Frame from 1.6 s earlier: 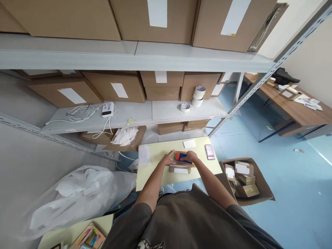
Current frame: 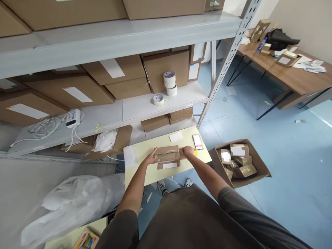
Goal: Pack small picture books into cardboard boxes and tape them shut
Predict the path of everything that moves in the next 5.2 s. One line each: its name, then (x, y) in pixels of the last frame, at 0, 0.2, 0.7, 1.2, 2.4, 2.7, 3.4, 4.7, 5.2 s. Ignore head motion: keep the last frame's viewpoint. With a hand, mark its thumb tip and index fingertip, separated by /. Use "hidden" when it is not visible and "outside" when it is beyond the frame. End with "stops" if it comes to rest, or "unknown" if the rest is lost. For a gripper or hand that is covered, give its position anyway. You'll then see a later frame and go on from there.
small brown cardboard box: (168, 158) (168, 158) (168, 158) (162, 162) (158, 151) (161, 156) (161, 157) (153, 156) (152, 156)
orange and blue tape dispenser: (192, 152) (192, 153) (197, 160) stops
right hand: (184, 154)/(185, 152) (190, 155)/(193, 155) (173, 155)/(178, 150) (173, 152)/(175, 152) (170, 158)/(172, 151) unknown

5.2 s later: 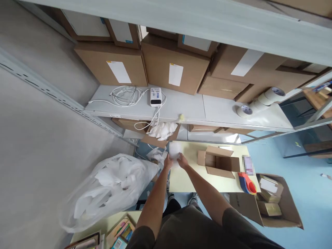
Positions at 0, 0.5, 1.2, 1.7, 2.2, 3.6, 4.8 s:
white foam wrap packet: (175, 152) (180, 152) (222, 155) (218, 162) (216, 160) hidden hidden
right hand: (177, 159)/(179, 152) (188, 154)/(186, 150) (234, 157)/(228, 150) (230, 154)/(226, 145) (240, 165)/(238, 158) (225, 167)/(227, 152) (252, 176)/(253, 166)

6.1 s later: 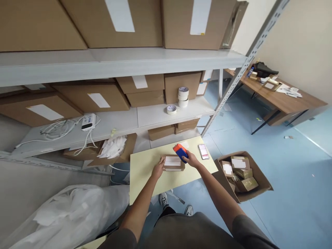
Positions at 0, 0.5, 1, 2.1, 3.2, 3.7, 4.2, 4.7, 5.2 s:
small brown cardboard box: (172, 163) (168, 162) (171, 162) (171, 162) (171, 162) (171, 162) (170, 161) (170, 160) (181, 161)
orange and blue tape dispenser: (181, 152) (177, 160) (181, 160) (185, 160) (181, 152) (178, 158) (176, 160) (174, 159) (192, 160)
left hand: (165, 170)/(167, 158) (164, 168)/(166, 158) (173, 153)/(174, 154) (182, 154)/(181, 154) (163, 150)/(166, 150) (153, 158)/(155, 159) (160, 159)/(161, 160) (161, 157)/(163, 158) (172, 158)/(171, 158)
right hand: (182, 157)/(183, 155) (174, 164)/(176, 163) (179, 165)/(180, 163) (185, 162)/(186, 161) (181, 156)/(185, 154) (175, 161)/(181, 159) (172, 161)/(177, 158) (171, 160)/(176, 158) (189, 160)/(195, 158)

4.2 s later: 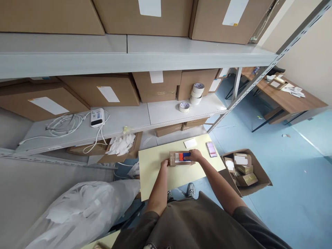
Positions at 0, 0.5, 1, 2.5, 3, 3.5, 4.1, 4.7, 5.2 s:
small brown cardboard box: (180, 158) (181, 158) (192, 159) (185, 157) (179, 156) (173, 161) (187, 158) (176, 155) (171, 157)
orange and blue tape dispenser: (185, 157) (184, 157) (202, 157) (195, 155) (197, 156) (175, 158) (200, 159) (190, 153) (174, 153)
left hand: (170, 157)/(170, 157) (171, 154)/(172, 155) (182, 155)/(181, 156) (180, 151)/(180, 153) (171, 152)/(172, 155) (164, 156)/(164, 156) (179, 154)/(178, 154) (164, 154)/(162, 154) (164, 149)/(165, 151)
right hand: (184, 159)/(189, 156) (183, 158)/(187, 156) (201, 159)/(205, 157) (193, 157)/(198, 155) (195, 158)/(200, 158) (174, 160)/(179, 156) (199, 162)/(204, 160) (190, 155)/(195, 155) (173, 154)/(179, 151)

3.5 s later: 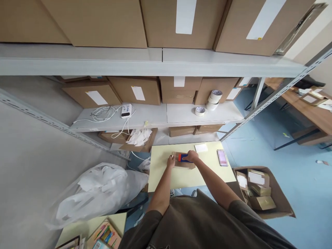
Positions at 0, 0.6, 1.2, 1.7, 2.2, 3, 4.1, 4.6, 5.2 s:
small brown cardboard box: (182, 160) (195, 161) (185, 155) (180, 156) (184, 154) (183, 154) (182, 157) stops
orange and blue tape dispenser: (184, 158) (209, 164) (199, 156) (184, 152) (209, 159) (217, 170) stops
left hand: (174, 154)/(174, 154) (188, 155)/(187, 154) (174, 152)/(172, 152) (175, 147)/(176, 149) (180, 146)/(179, 149) (179, 147)/(178, 149) (179, 155)/(176, 150) (196, 149)/(196, 145) (197, 147)/(196, 146)
right hand: (183, 159)/(188, 156) (208, 166)/(213, 166) (199, 157)/(205, 159) (183, 153)/(189, 151) (207, 159)/(212, 158) (206, 161)/(205, 164) (197, 161)/(200, 154) (206, 152)/(204, 146) (201, 155)/(198, 147)

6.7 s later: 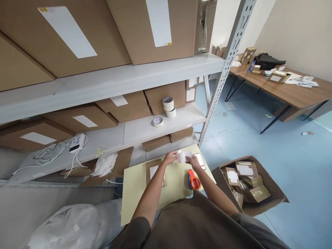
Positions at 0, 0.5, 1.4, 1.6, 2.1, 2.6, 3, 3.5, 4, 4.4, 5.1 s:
white shipping label: (181, 157) (181, 159) (176, 160) (166, 163) (151, 160) (157, 162) (163, 172) (165, 167) (140, 170) (113, 174) (65, 205)
white label backing paper: hidden hidden hidden hidden hidden hidden hidden hidden (159, 167) (138, 169) hidden
left hand: (178, 157)/(178, 154) (179, 157)/(176, 158) (170, 158)/(172, 159) (165, 165)/(164, 165) (152, 164)/(153, 160) (156, 165)/(152, 161) (165, 170)/(166, 168) (164, 173)/(165, 169) (134, 170)/(137, 172) (107, 179)/(112, 178) (63, 210)/(72, 206)
right hand: (185, 156)/(185, 156) (188, 154)/(190, 157) (177, 157)/(174, 151) (165, 159)/(163, 152) (164, 164)/(163, 166) (165, 165)/(166, 168) (164, 169)/(165, 171) (164, 169)/(165, 171) (165, 166)/(169, 168) (139, 171)/(144, 168) unknown

